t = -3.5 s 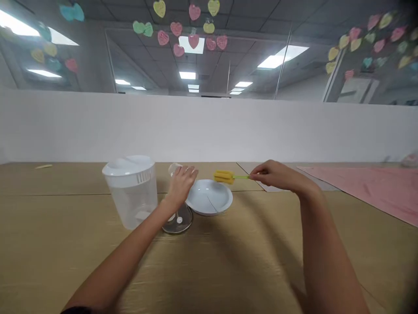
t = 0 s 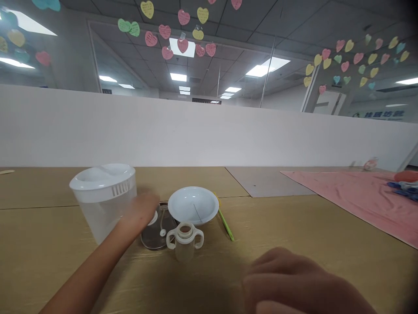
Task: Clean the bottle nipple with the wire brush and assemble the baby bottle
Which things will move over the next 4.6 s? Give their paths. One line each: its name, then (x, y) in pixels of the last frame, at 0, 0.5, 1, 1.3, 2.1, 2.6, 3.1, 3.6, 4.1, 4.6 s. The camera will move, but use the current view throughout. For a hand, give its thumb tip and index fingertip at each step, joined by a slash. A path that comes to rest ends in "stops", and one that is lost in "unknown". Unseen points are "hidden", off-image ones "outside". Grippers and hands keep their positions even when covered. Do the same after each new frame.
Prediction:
thin wire brush: (197, 212) (197, 212) (197, 212) (197, 212) hidden hidden hidden (209, 156) (215, 171) (213, 173)
clear weighted straw with round disc top: (163, 220) (163, 220) (163, 220) (163, 220) (164, 222) (159, 228) (166, 201) (184, 184) (191, 193) (190, 192)
left hand: (153, 208)/(157, 210) (158, 209)/(156, 215) (163, 216)/(160, 215) (165, 220)/(166, 216) (164, 211)/(164, 212) (166, 214)/(167, 214) (163, 207)/(158, 206) (183, 194)/(183, 195) (187, 199)/(186, 200) (186, 198)/(186, 200)

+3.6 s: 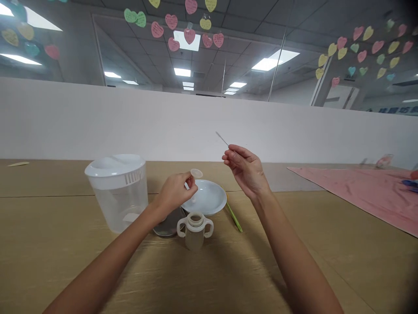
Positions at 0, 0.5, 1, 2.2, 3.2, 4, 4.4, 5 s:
thin wire brush: (225, 142) (233, 157) (229, 160) (239, 154) (232, 155) (229, 157) stops
clear weighted straw with round disc top: (195, 175) (201, 184) (201, 183) (205, 176) (207, 182) stops
left hand: (193, 185)/(193, 186) (197, 190)/(195, 192) (196, 189)/(196, 192) (205, 181)/(208, 185) (205, 185)/(208, 190) (207, 187)/(208, 194) stops
right hand: (231, 152)/(229, 148) (225, 155)/(221, 166) (224, 159)/(220, 168) (220, 157)/(215, 170) (217, 158)/(216, 173) stops

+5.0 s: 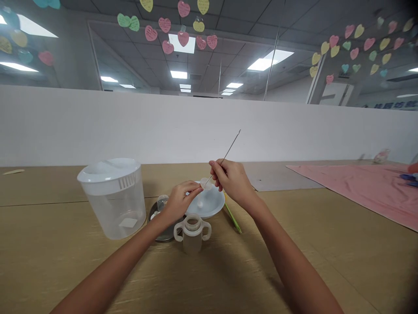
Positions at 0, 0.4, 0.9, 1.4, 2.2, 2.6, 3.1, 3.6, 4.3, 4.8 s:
thin wire brush: (225, 158) (224, 158) (219, 161) (212, 168) hidden hidden (200, 182) (214, 169) (287, 143) (210, 187)
left hand: (203, 189)/(205, 196) (202, 189)/(204, 197) (203, 188)/(207, 194) (202, 187)/(206, 192) (201, 183)/(205, 185) (200, 184)/(203, 186) (201, 185)/(202, 189) (202, 185)/(204, 188) (192, 183)/(197, 181) (191, 206)/(192, 210)
right hand: (210, 162)/(213, 176) (209, 164)/(211, 177) (206, 167)/(209, 182) (210, 163)/(209, 177) (202, 172)/(199, 182) (201, 172)/(197, 177) (202, 170)/(202, 174) (228, 153)/(229, 166) (359, 123)/(336, 138) (211, 170)/(212, 177)

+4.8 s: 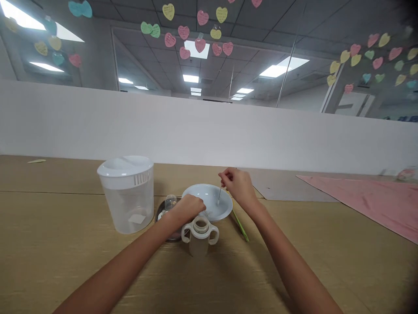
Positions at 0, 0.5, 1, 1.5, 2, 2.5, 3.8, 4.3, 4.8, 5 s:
thin wire brush: (220, 191) (212, 197) (219, 205) (219, 205) hidden hidden hidden hidden hidden hidden
clear weighted straw with round disc top: (209, 183) (206, 181) (215, 180) (217, 183) (222, 189) (213, 195) (205, 214) (204, 224) stops
bottle nipple with white collar: (166, 215) (166, 215) (166, 215) (166, 215) (166, 215) (166, 215) (166, 215) (166, 216) (167, 216) (171, 204)
left hand: (199, 209)/(199, 213) (202, 186)/(203, 191) (209, 185)/(211, 192) (208, 190)/(208, 199) unknown
right hand: (221, 174)/(222, 181) (231, 195)/(224, 196) (220, 170)/(217, 182) (206, 182)/(212, 182) (207, 185)/(216, 189) (199, 194)/(207, 197) (197, 226)/(203, 217) (200, 234)/(197, 218) (200, 233)/(199, 217) (196, 220)/(196, 202)

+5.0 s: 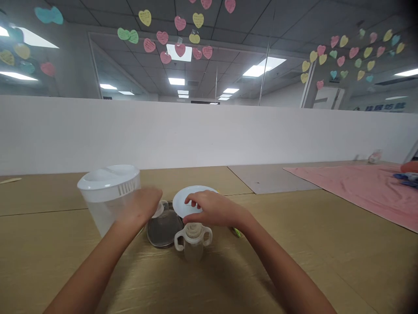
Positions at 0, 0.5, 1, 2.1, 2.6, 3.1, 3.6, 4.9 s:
bottle nipple with white collar: (158, 209) (199, 196) (204, 192) hidden (195, 219) (194, 222) (195, 225) (198, 229)
left hand: (152, 202)/(155, 206) (187, 197)/(188, 198) (197, 202)/(200, 201) (196, 233)/(193, 217) (191, 243)/(192, 221) (190, 243)/(195, 222) (190, 243)/(192, 225) (192, 242)/(191, 226)
right hand: (184, 222)/(184, 205) (191, 200)/(178, 182) (195, 194)/(183, 183) unknown

